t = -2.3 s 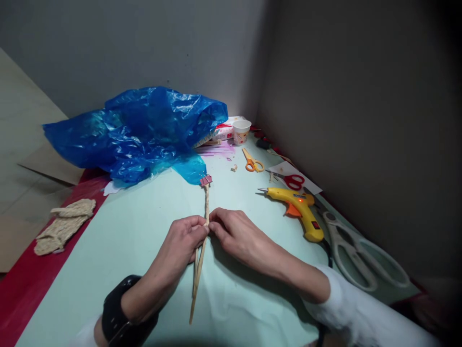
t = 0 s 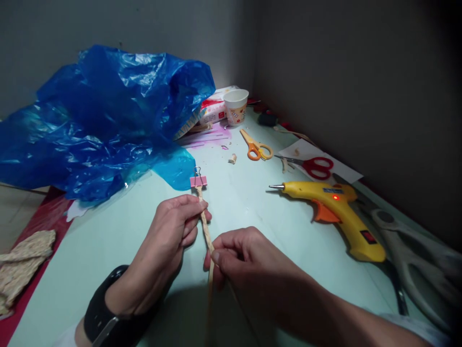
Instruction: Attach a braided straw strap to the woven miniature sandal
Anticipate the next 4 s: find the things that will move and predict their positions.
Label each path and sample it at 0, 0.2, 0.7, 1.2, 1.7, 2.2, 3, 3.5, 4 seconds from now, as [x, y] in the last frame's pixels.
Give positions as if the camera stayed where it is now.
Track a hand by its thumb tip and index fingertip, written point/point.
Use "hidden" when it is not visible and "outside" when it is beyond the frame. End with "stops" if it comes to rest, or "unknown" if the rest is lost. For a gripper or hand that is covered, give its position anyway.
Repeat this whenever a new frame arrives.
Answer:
braided straw strap with pink binder clip: [208, 239] [208, 238] [207, 237] [206, 239] [206, 242] [206, 242] [205, 239] [200, 240] [204, 252]
left hand: [211, 201]/[208, 210] [209, 196]/[209, 203] [206, 195]/[208, 204] [213, 217]/[209, 235] [220, 265]/[216, 256] [203, 264]/[205, 291] [211, 261]/[205, 284] [214, 264]/[199, 290] [215, 273]/[209, 304]
right hand: [218, 267]/[212, 281] [216, 267]/[209, 280] [216, 264]/[210, 282] [214, 258]/[214, 284] [212, 257]/[216, 287] [218, 257]/[219, 285] [229, 269]/[227, 282] [203, 319]/[195, 304] [211, 264]/[224, 293]

